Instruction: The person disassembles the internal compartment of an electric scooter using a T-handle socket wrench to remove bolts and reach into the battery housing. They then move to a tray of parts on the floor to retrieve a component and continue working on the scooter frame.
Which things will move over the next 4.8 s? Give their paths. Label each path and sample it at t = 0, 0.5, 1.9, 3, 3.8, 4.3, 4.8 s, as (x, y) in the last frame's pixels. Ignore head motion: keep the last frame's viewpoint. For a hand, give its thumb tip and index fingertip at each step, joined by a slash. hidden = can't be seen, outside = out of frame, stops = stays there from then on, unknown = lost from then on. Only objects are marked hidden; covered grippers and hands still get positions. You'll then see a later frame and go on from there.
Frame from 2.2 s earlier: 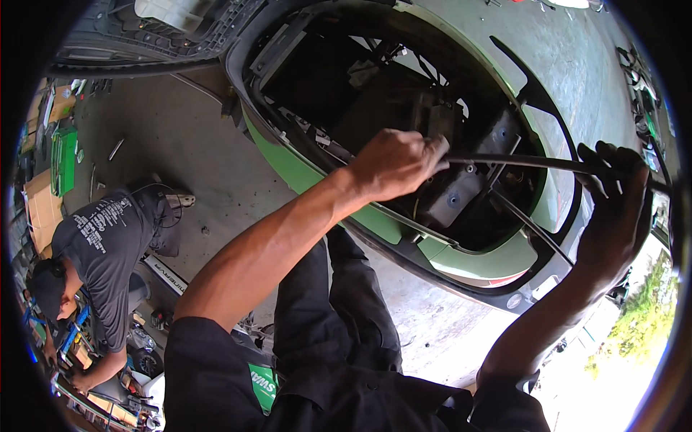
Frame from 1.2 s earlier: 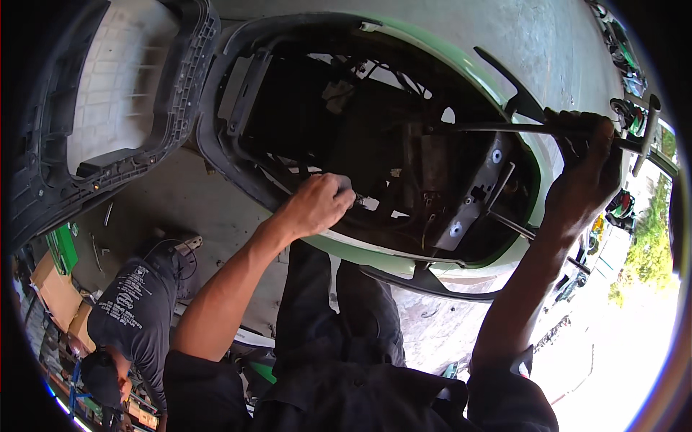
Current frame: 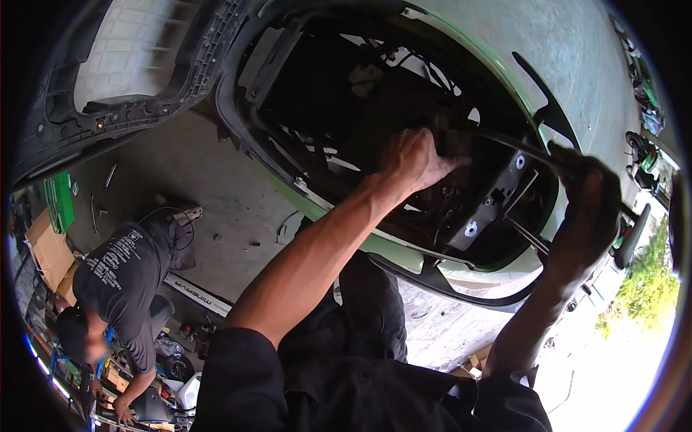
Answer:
black T-handle socket wrench: (546, 159) (563, 129) (568, 144) (535, 126) (559, 137) (574, 143) (568, 151)
left hand: (464, 166)/(424, 155) (472, 165)/(433, 143) (474, 153)/(435, 130) (257, 147)/(269, 158) (240, 138)/(249, 132) (245, 139)/(248, 136) (428, 123)/(424, 93)
right hand: (597, 175)/(583, 153) (661, 171)/(646, 136) (655, 159)/(644, 170) (635, 151)/(620, 122) (645, 165)/(633, 128) (644, 205)/(634, 149) (649, 247)/(626, 144)

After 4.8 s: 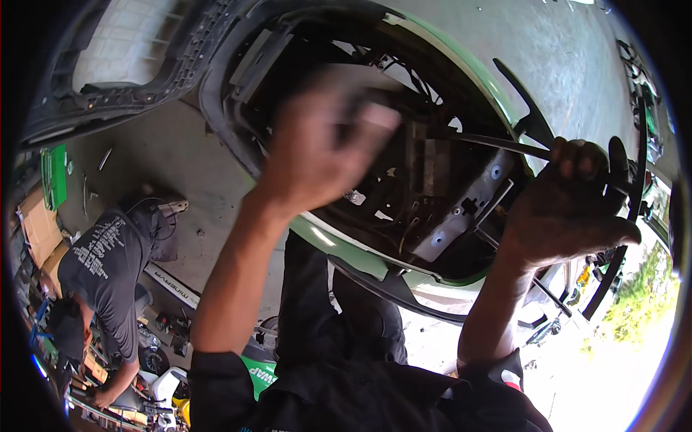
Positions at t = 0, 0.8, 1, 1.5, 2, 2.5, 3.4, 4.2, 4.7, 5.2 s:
black T-handle socket wrench: (543, 153) (561, 127) (558, 142) (564, 137) (555, 148) (554, 144) (551, 143) (560, 145) (553, 84) (563, 139)
left hand: (383, 121)/(385, 92) (528, 156)/(512, 125) (526, 150)/(513, 123) (535, 152)/(525, 126) (513, 166)/(504, 132) (428, 134)/(437, 117) (419, 135)/(436, 112) (442, 130)/(449, 118) (436, 121)/(437, 110) (426, 102)/(415, 89)
right hand: (637, 259)/(610, 144) (578, 164)/(589, 132) (579, 160)/(592, 133) (582, 162)/(598, 127) (585, 168)/(599, 133) (594, 137)/(577, 137) (583, 139)/(575, 129) (625, 164)/(606, 150) (627, 97)/(623, 74) (600, 133)/(585, 128)

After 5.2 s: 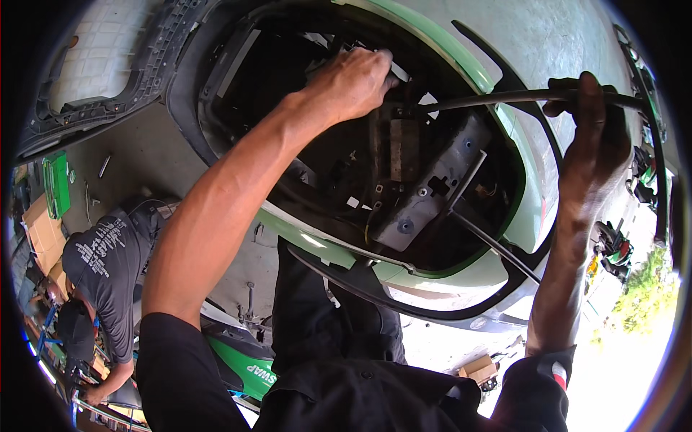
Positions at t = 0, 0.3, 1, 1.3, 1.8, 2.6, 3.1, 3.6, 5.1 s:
black T-handle socket wrench: (541, 95) (541, 107) (552, 128) (546, 113) (531, 62) (526, 59) (566, 87) (544, 63) (542, 80)
left hand: (391, 80)/(379, 69) (380, 67)/(375, 58) (473, 122)/(466, 85) (497, 122)/(478, 112) (410, 166)/(364, 117) (419, 147)/(373, 102) (526, 108)/(529, 90) (506, 76)/(499, 59) (511, 99)/(507, 78)
right hand: (585, 80)/(567, 81) (588, 100)/(564, 99) (563, 129)/(555, 125) (645, 136)/(606, 94) unknown

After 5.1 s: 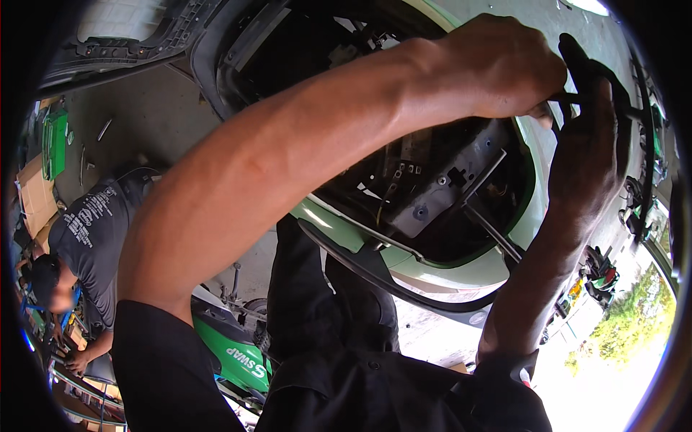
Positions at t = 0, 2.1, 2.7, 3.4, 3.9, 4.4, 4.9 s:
black T-handle socket wrench: (564, 97) (633, 170) (565, 101) (563, 103) (502, 85) (264, 134) (197, 119)
silver finned controller box: (411, 148) (413, 139) (313, 102) (220, 252) (229, 304) (118, 228) (80, 163)
left hand: (535, 109)/(533, 90) (418, 99)/(403, 95) (279, 105)/(265, 143) (216, 267)/(226, 277) (224, 299)/(234, 307) (120, 232)/(129, 236) (74, 178)/(84, 183)
right hand: (585, 109)/(598, 75) (653, 135)/(647, 115) (563, 103)/(556, 95) (565, 111)/(565, 96) (511, 99)/(514, 80) (261, 151)/(260, 139) (250, 117)/(251, 111)

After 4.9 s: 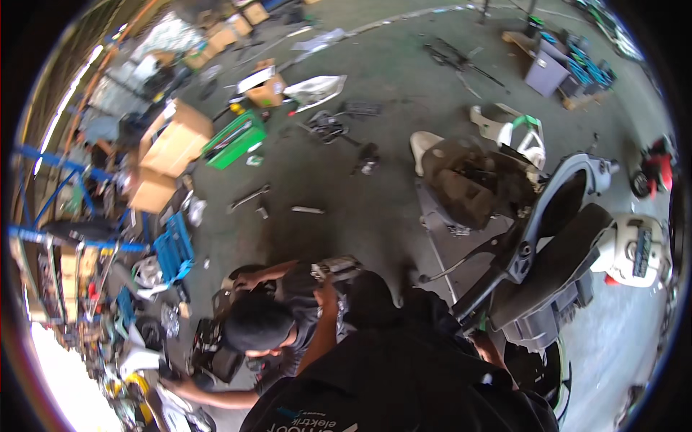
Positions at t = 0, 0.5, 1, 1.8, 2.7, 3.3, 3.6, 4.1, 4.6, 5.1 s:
black T-handle socket wrench: (469, 341) (445, 315) (416, 247) (369, 145) (382, 126) (377, 138) (375, 144) (371, 154) (367, 149) (357, 131)
silver finned controller box: (336, 268) (291, 227) (282, 200) (258, 163) (252, 153) stops
left hand: (322, 272)/(321, 281) (289, 227)/(285, 241) (282, 210)/(273, 219) (247, 174)/(249, 179) (284, 142)/(285, 143) (310, 123)/(306, 124) (313, 135)/(308, 129) (312, 137)/(309, 129) (311, 133)/(309, 125) (310, 131)/(312, 130)
right hand: (466, 338)/(466, 334) (431, 316)/(431, 315) (407, 251)/(406, 254) (360, 148)/(364, 153) (378, 125)/(382, 128) (359, 151)/(364, 157) (364, 153)/(374, 155) (364, 153)/(371, 158) (363, 146)/(366, 152) (352, 129)/(356, 135)

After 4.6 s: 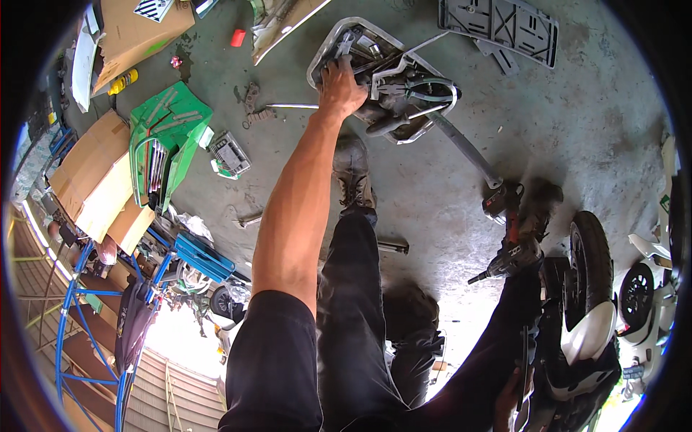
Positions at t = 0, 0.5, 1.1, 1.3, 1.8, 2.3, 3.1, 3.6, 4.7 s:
grey-handled tool with long thin rod: (396, 63) (396, 63) (396, 63) (396, 63) (396, 63) (396, 63) (314, 79) (338, 89) (342, 100)
teal-handled pliers: (425, 89) (425, 89) (425, 89) (425, 89) (425, 89) (425, 89) (425, 89) (425, 89) (461, 120)
left hand: (362, 87)/(346, 54) (357, 77)/(354, 58) (349, 70)/(349, 54) (330, 81)/(333, 64) (333, 110)/(337, 118) (379, 83)/(350, 65) (314, 92)/(307, 98) (331, 90)/(323, 83) (472, 163)/(474, 126)

